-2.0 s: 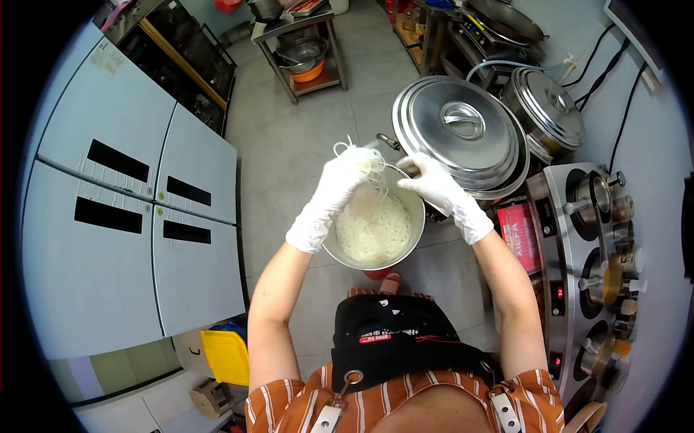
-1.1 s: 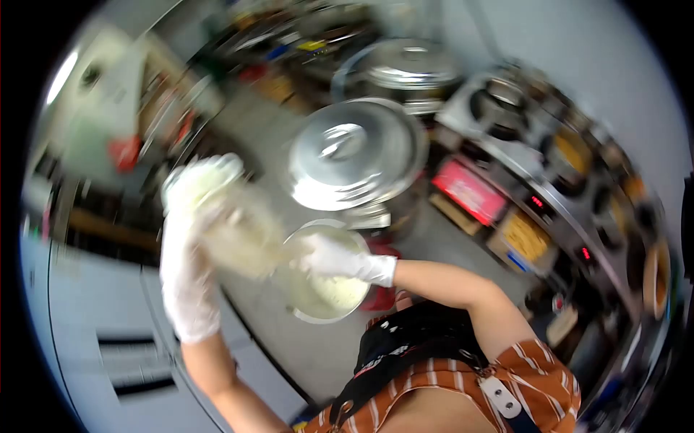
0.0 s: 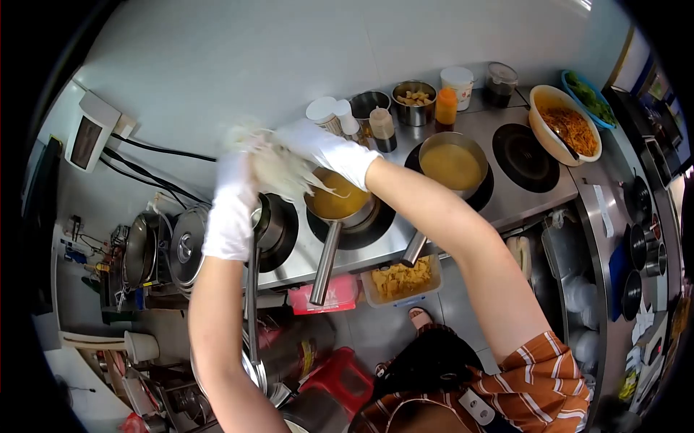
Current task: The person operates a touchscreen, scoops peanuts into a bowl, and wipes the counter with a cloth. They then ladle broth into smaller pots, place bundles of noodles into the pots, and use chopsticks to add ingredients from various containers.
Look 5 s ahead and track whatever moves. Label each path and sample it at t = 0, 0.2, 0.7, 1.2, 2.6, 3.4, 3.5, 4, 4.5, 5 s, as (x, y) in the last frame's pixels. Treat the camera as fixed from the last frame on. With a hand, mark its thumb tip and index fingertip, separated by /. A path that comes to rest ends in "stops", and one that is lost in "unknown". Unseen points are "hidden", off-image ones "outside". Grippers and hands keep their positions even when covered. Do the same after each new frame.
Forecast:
bundle of white noodles: (275, 165) (317, 171) (347, 188) (341, 200) stops
bundle of white noodles: hidden hidden hidden hidden hidden hidden (320, 421) outside outside outside
left hand: (258, 137)/(255, 130) (308, 157)/(305, 149) (332, 223)/(317, 214) (336, 266)/(328, 262) outside (325, 407)/(326, 414) (320, 416)/(322, 421) outside unknown
right hand: (279, 146)/(284, 149) (324, 162)/(328, 164) (373, 174)/(366, 175) (316, 171)/(310, 168) (370, 370)/(375, 371) (373, 408)/(375, 406) (369, 410)/(371, 406) outside/(331, 429) outside outside

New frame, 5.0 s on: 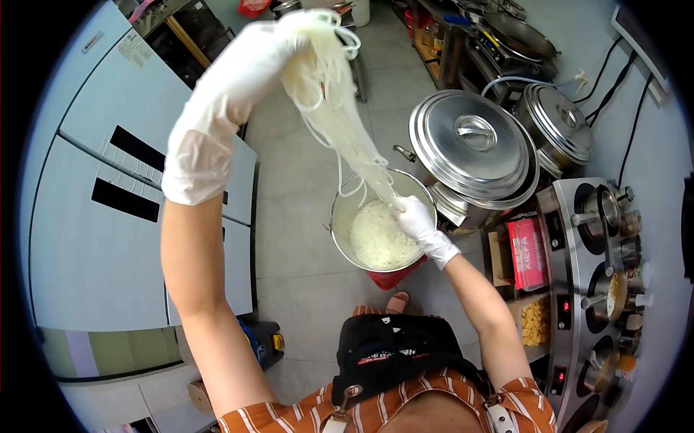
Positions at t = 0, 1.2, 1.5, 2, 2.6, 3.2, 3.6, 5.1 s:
bundle of white noodles: (331, 97) (374, 212) (380, 215) (362, 201) (370, 169) (341, 64) (340, 52) (673, 317)
left hand: (323, 41)/(325, 43) (354, 198)/(354, 187) (342, 209)/(341, 200) (350, 194)/(349, 185) (377, 173)/(376, 157) (354, 14)/outside outside unknown
right hand: (395, 208)/(393, 208) (401, 225)/(403, 223) (394, 240)/(398, 238) (390, 210)/(394, 210) (386, 169)/(388, 165) (407, 204)/(432, 158) (350, 166)/(377, 130) unknown

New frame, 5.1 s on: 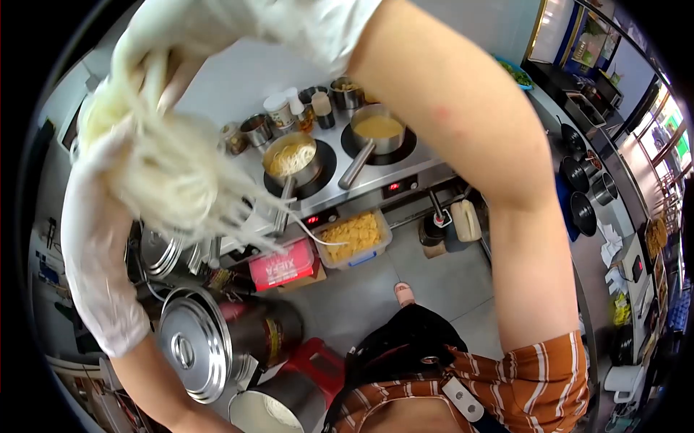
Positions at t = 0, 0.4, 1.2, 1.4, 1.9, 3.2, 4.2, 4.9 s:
bundle of white noodles: (163, 162) (329, 28) (375, 116) (378, 135) stops
pair of long dark wooden chopsticks: hidden hidden (466, 88) (466, 88) (469, 84) (396, 48) (383, 37) (358, 57)
fried tofu puff: hidden hidden hidden hidden hidden hidden (346, 77) (385, 126)
left hand: (122, 126)/(139, 103) (325, 3)/outside (375, 109)/(374, 101) (374, 125)/(372, 126) (354, 125)/(346, 120) (357, 182)/(341, 178) (316, 174)/(309, 171) (319, 173)/(312, 170)
right hand: (164, 74)/(158, 74) outside (383, 102)/(382, 103) (393, 117)/(391, 116) (474, 119)/(484, 103) (400, 58)/(398, 56) (394, 47)/(390, 46) (357, 63)/(358, 63)

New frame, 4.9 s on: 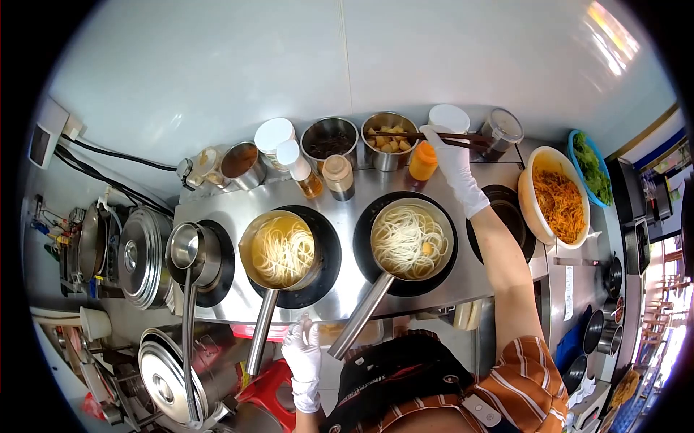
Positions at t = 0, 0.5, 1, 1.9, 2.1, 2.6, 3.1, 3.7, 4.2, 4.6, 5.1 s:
pair of long dark wooden chopsticks: (432, 137) (409, 216) (285, 309) (367, 148) (346, 141) (370, 137) (344, 144) (378, 144) (383, 142) (344, 198) (318, 213)
fried tofu puff: hidden (316, 181) (273, 225) stops
bunch of dark mushroom strips: hidden hidden hidden hidden hidden hidden hidden (337, 137) (336, 129) (293, 140) (275, 252)
left hand: (314, 327)/(306, 318) (309, 332)/(299, 323) (292, 352)/(282, 344) (258, 340)/(246, 331) (257, 338)/(247, 331) (269, 330)/(259, 322) (270, 332)/(261, 324) (275, 326)/(267, 318) (276, 332)/(270, 325) (270, 335)/(262, 328) (267, 337)/(258, 330)
right hand: (425, 133)/(426, 132) (473, 200)/(457, 198) (329, 315)/(316, 305) (380, 138)/(377, 134) (344, 139)/(344, 139) (372, 129)/(369, 129) (344, 139)/(344, 137) (386, 137)/(382, 136) (396, 131)/(390, 128) (423, 174)/(406, 170) (379, 176)/(369, 177)

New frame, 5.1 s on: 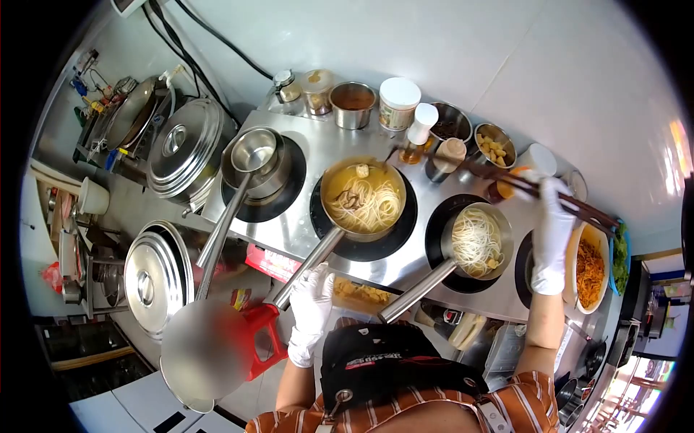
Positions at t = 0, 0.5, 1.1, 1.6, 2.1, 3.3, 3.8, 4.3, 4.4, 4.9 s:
pair of long dark wooden chopsticks: (512, 182) (528, 188) (537, 179) (496, 141) (537, 145) (574, 311) (488, 301) (509, 302) (513, 302) (516, 305)
long metal serving spoon: hidden hidden hidden hidden hidden hidden (598, 303) (607, 285) (601, 287) (603, 290)
bunch of dark mushroom strips: hidden hidden hidden hidden (450, 119) (489, 236) stops
left hand: (332, 277)/(325, 266) (337, 270)/(331, 260) (344, 266)/(339, 255) (345, 262)/(342, 252) (349, 260)/(346, 250) (420, 290)/(421, 286) (496, 275)/(500, 279) (512, 278)/(516, 284) (516, 277)/(520, 283) (519, 280)/(524, 285)
right hand: (542, 180)/(531, 176) (519, 177)/(510, 178) (563, 169)/(548, 166) (491, 134)/(489, 134) (539, 137)/(535, 136) (583, 315)/(577, 308) (567, 325)/(585, 315) (596, 284)/(597, 285) (592, 281)/(592, 282) (601, 289)/(596, 286)

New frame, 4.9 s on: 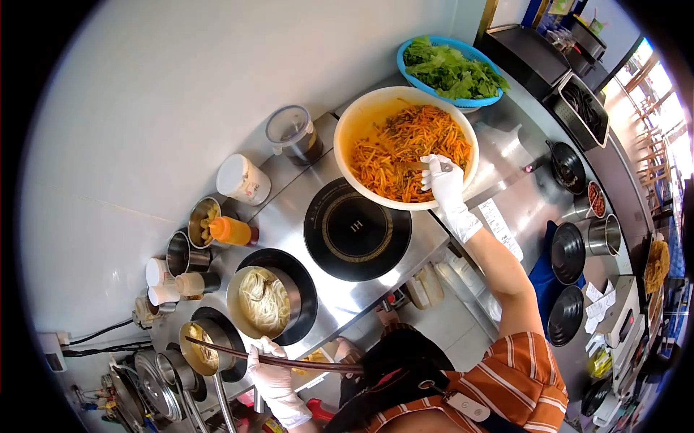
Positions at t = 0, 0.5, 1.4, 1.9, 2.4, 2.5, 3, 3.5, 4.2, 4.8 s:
pair of long dark wooden chopsticks: (272, 360) (273, 365) (251, 396) (254, 396) (264, 369) (267, 365) (274, 352) (272, 367) (251, 407) outside
long metal serving spoon: (421, 166) (439, 154) (241, 313) (263, 295) (388, 157) (385, 165) (426, 173) (439, 162) (280, 262) (186, 366)
scoop of shredded orange vegetables: hidden (402, 151) (244, 273) (258, 307) stops
scoop of shredded orange vegetables: hidden hidden hidden hidden hidden hidden hidden (405, 155) (274, 225) (207, 349)
left hand: (250, 346)/(255, 345) (252, 352)/(258, 348) (234, 386)/(239, 382) (234, 385)/(241, 382) (245, 356)/(252, 356) (249, 352)/(255, 351) (255, 337)/(261, 339) (253, 352)/(260, 356) (230, 399)/(236, 397) (222, 432)/(224, 428)
right hand: (430, 157)/(422, 163) (458, 144)/(446, 148) (285, 301)/(276, 296) (325, 277)/(315, 273) (392, 163)/(390, 155) (394, 172)/(391, 163) (434, 165)/(425, 167) (448, 157)/(439, 156) (328, 229)/(320, 230) (203, 362)/(198, 360)

